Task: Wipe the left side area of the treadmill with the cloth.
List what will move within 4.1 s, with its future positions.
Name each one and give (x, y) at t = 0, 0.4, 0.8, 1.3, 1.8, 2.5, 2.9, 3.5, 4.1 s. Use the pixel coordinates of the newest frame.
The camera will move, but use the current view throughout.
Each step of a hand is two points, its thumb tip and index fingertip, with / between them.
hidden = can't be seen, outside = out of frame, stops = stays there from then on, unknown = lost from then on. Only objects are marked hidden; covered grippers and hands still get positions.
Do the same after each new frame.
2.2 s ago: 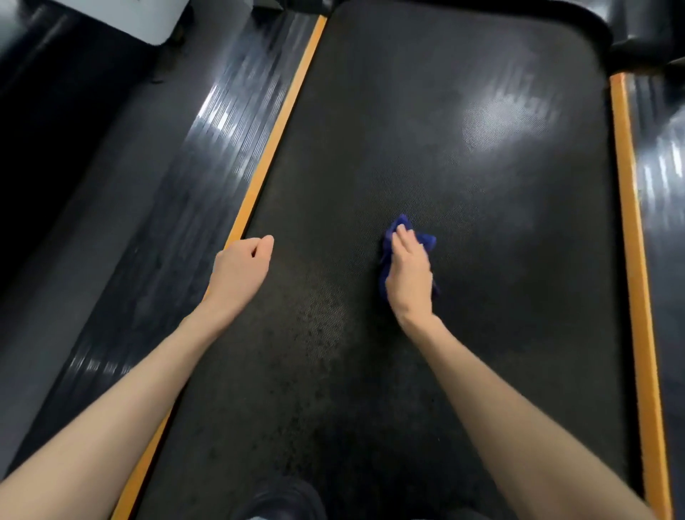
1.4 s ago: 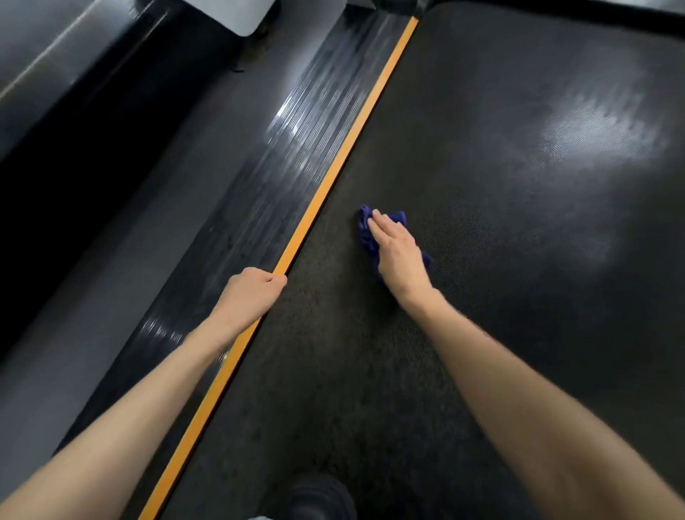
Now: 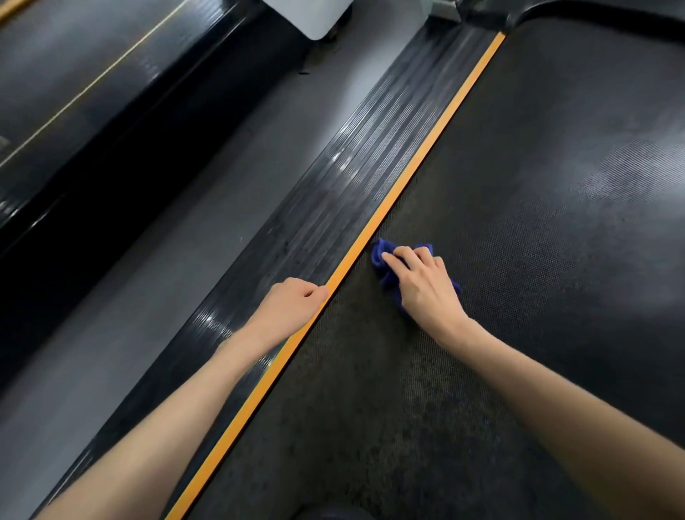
blue cloth: (407, 272) (412, 267) (464, 217) (440, 233) (431, 221) (405, 276) (406, 274) (447, 278) (541, 372)
left hand: (326, 282)/(305, 304) (329, 284)/(309, 309) (323, 285)/(305, 310) (331, 281)/(311, 304) (323, 274)/(306, 302) (297, 274)/(285, 305) (301, 281)/(291, 310) (339, 291)/(327, 316) (412, 286)/(398, 305)
right hand: (408, 282)/(392, 254) (399, 280)/(390, 244) (454, 218)/(455, 188) (436, 227)/(433, 212) (421, 207)/(414, 195) (395, 264)/(389, 241) (402, 262)/(391, 245) (441, 264)/(433, 247) (540, 351)/(533, 317)

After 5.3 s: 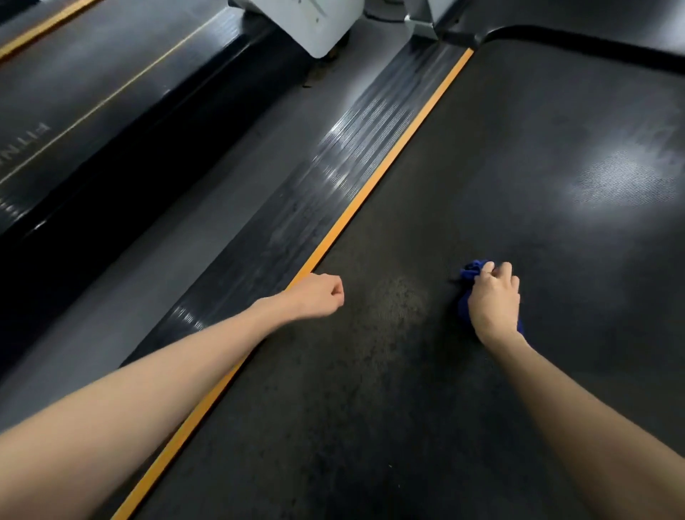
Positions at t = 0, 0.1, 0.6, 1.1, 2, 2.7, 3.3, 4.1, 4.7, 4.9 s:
blue cloth: (482, 297) (456, 299) (441, 277) (386, 285) (336, 318) (427, 275) (382, 353) (410, 290) (465, 332) (452, 360)
left hand: (338, 294)/(340, 304) (318, 293)/(319, 308) (307, 297)/(311, 292) (293, 305)/(300, 297) (271, 308)/(284, 302) (296, 302)/(307, 299) (317, 308)/(326, 302) (342, 310)/(350, 305) (364, 305)/(374, 302) (401, 312)/(413, 312)
right hand: (489, 284)/(496, 271) (461, 284)/(467, 277) (446, 264)/(450, 251) (384, 273)/(382, 251) (324, 311)/(313, 286) (433, 269)/(436, 262) (371, 341)/(365, 334) (405, 278)/(405, 267) (460, 325)/(461, 310) (451, 355)/(438, 333)

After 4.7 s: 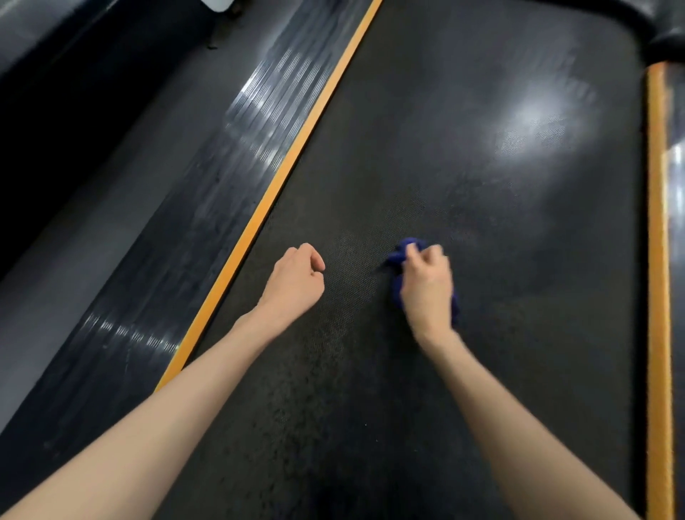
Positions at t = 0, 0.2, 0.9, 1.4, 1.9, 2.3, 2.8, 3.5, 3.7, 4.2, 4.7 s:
blue cloth: (417, 279) (409, 308) (539, 301) (546, 300) (568, 293) (568, 309) (588, 370) (603, 261) (601, 259) (597, 304) (481, 251)
left hand: (312, 268)/(322, 264) (353, 269)/(364, 267) (392, 271)/(405, 272) (419, 263)/(430, 263) (442, 281)/(453, 282) (456, 274)/(467, 279) (463, 286)/(472, 291) (461, 261)/(470, 262) (467, 264)/(476, 263) (460, 275)/(468, 276) (431, 253)/(434, 251)
right hand: (412, 273)/(411, 257) (408, 303)/(393, 285) (543, 299)/(543, 283) (553, 303)/(547, 279) (584, 285)/(580, 258) (580, 306)/(580, 275) (609, 350)/(615, 330) (614, 257)/(618, 240) (603, 255)/(608, 242) (581, 306)/(576, 286) (475, 261)/(470, 235)

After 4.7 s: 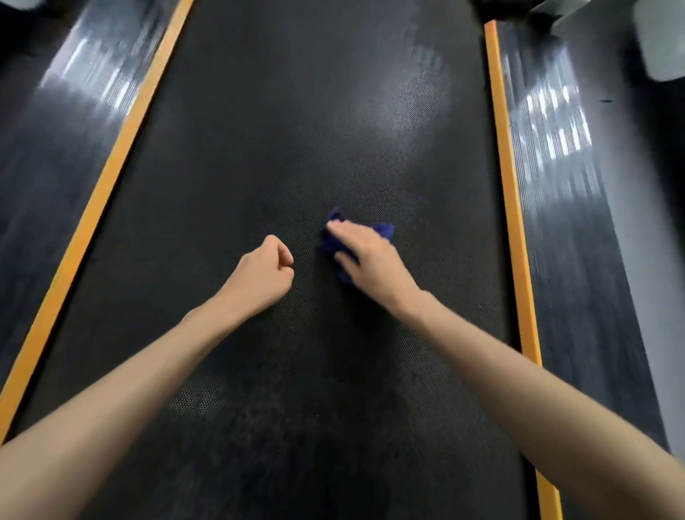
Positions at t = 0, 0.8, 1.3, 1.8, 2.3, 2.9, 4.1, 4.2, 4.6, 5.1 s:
blue cloth: (351, 244) (440, 274) (467, 306) (484, 349) (462, 371) (463, 369) (457, 353) (394, 361) (448, 310) (398, 343)
left hand: (286, 263)/(291, 259) (300, 290)/(308, 285) (292, 329)/(299, 325) (293, 326)/(300, 320) (332, 362)/(335, 352) (319, 331)/(324, 326) (258, 336)/(264, 297) (255, 334)/(261, 295) (247, 342)/(253, 305) (254, 354)/(269, 331)
right hand: (346, 257)/(336, 230) (429, 284)/(419, 268) (454, 318)/(445, 298) (486, 335)/(471, 315) (449, 371)/(460, 317) (453, 366)/(466, 311) (428, 360)/(447, 327) (365, 377)/(372, 341) (434, 324)/(421, 306) (386, 363)/(373, 339)

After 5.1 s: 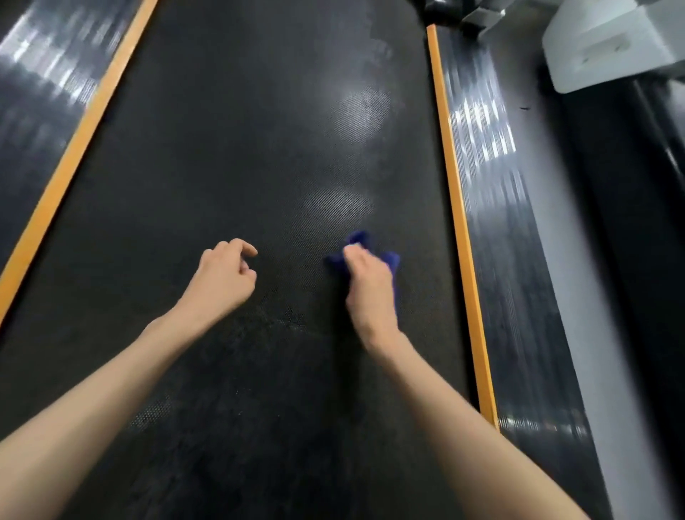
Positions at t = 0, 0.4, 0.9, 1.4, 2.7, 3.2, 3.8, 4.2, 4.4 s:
blue cloth: (364, 264) (357, 271) (374, 254) (280, 305) (278, 298) (393, 245) (417, 263) (407, 274) (357, 301)
left hand: (242, 265)/(253, 251) (229, 279)/(240, 266) (214, 277)/(226, 262) (221, 286)/(232, 271) (150, 312)/(179, 305) (147, 320)/(168, 311) (163, 309)/(183, 304) (157, 326)/(175, 333) (147, 329)/(170, 335)
right hand: (354, 281)/(343, 263) (348, 289)/(337, 272) (373, 268)/(362, 249) (283, 333)/(264, 294) (259, 301)/(266, 271) (385, 247)/(386, 225) (399, 272)/(403, 242) (404, 286)/(391, 258) (351, 319)/(343, 291)

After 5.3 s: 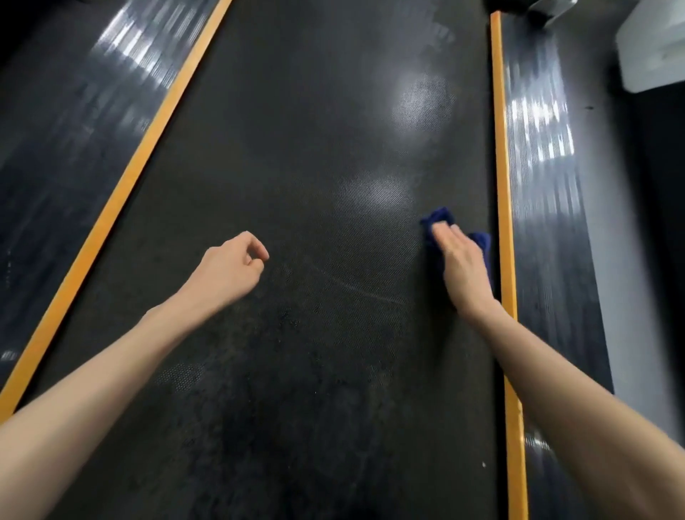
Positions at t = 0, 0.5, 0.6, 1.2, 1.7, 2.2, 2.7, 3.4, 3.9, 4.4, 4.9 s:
blue cloth: (455, 243) (466, 281) (470, 258) (464, 333) (450, 295) (467, 260) (475, 268) (426, 234) (351, 324) (365, 350) (358, 313)
left hand: (254, 254)/(266, 254) (247, 256)/(260, 256) (251, 257)/(263, 259) (259, 268)/(273, 270) (265, 266)/(279, 266) (270, 267)/(285, 269) (288, 265)/(302, 267) (281, 257)/(296, 257) (255, 271)/(271, 270) (266, 289)/(280, 288) (232, 302)/(243, 298)
right hand: (443, 248)/(430, 241) (455, 285)/(458, 254) (463, 259)/(466, 228) (452, 344)/(452, 303) (446, 306)/(434, 265) (458, 263)/(459, 234) (463, 276)/(475, 242) (424, 248)/(407, 226) (345, 334)/(316, 307) (389, 347)/(378, 313) (337, 325)/(334, 298)

